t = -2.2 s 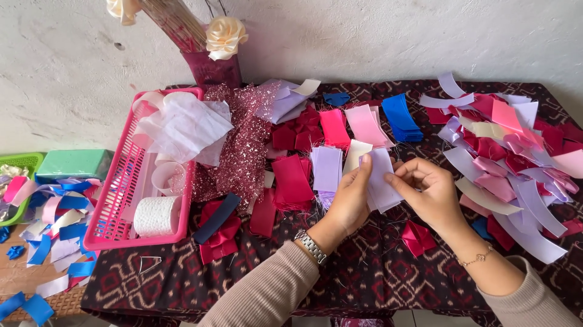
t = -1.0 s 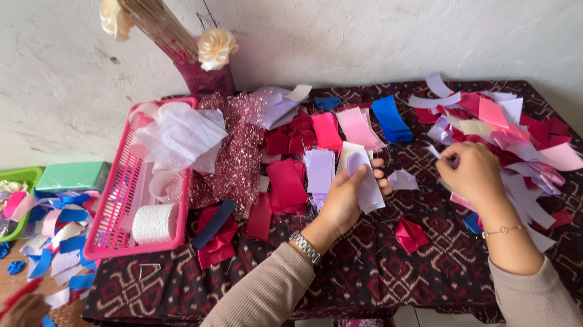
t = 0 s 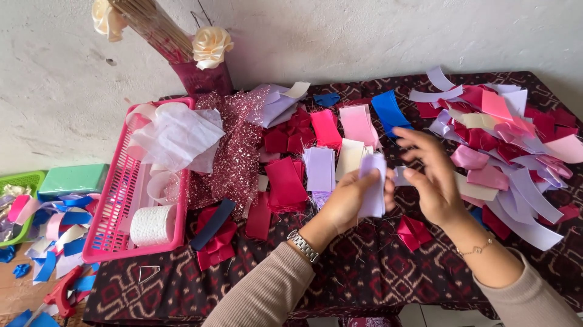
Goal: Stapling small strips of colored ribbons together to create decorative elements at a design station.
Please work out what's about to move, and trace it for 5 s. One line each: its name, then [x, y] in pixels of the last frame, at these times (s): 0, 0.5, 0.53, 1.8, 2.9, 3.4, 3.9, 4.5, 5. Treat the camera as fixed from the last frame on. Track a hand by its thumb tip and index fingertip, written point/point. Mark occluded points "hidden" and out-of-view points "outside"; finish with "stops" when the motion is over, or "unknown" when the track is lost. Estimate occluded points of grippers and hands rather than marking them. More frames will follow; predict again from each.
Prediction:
stack of lavender ribbon strips: [372, 185] [356, 176] [352, 173] [341, 170] [338, 165] [347, 167] [349, 170] [364, 176] [351, 169]
lavender ribbon strip: [535, 196] [535, 196] [535, 196] [535, 196] [535, 196] [528, 194] [494, 151] [364, 163] hidden
left hand: [379, 169]/[393, 174] [362, 160]/[370, 165] [356, 156]/[362, 162] [331, 154]/[346, 153] [342, 149]/[358, 147] [349, 150]/[366, 141] [356, 152]/[366, 146] [355, 145]/[377, 157] [350, 146]/[371, 145]
right hand: [405, 168]/[396, 138] [450, 137]/[440, 130] [464, 130]/[451, 123] [378, 149]/[367, 133] [504, 168]/[529, 161] [504, 183]/[510, 180] [487, 143]/[492, 141] [371, 160]/[367, 159] [441, 145]/[460, 136]

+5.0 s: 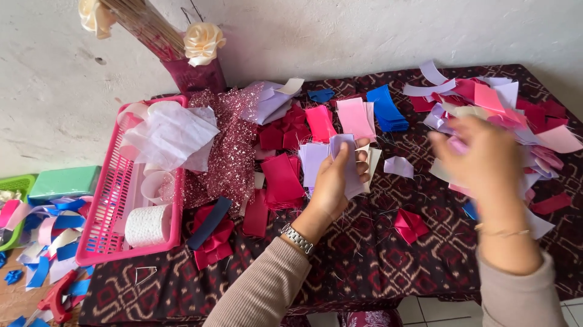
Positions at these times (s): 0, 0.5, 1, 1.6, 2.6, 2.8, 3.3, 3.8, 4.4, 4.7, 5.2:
stack of lavender ribbon strips: [347, 165] [345, 169] [347, 170] [351, 170] [363, 169] [361, 168] [343, 162] [337, 165] [339, 167] [352, 169] [353, 168]
lavender ribbon strip: hidden [487, 157] [470, 130] [473, 124] [364, 167] [362, 166] hidden hidden hidden hidden hidden
lavender ribbon strip: hidden hidden [463, 174] [463, 174] [463, 174] [463, 174] [463, 174] [463, 174] [469, 170] [487, 134] [390, 167]
left hand: [346, 142]/[367, 140] [352, 149]/[363, 141] [354, 149]/[367, 146] [355, 149]/[376, 150] [362, 149]/[384, 148] [359, 150]/[383, 147] [340, 146]/[363, 154] [336, 143]/[351, 157] [339, 144]/[355, 158] [347, 144]/[366, 158] [352, 145]/[374, 158]
right hand: [435, 139]/[454, 130] [488, 176]/[492, 157] [464, 142]/[475, 128] [461, 126]/[481, 115] [366, 166]/[361, 169] [364, 168]/[362, 168] [347, 194]/[350, 189] [486, 123]/[484, 133] [468, 165]/[476, 163] [491, 133]/[493, 126] [396, 159]/[395, 156]

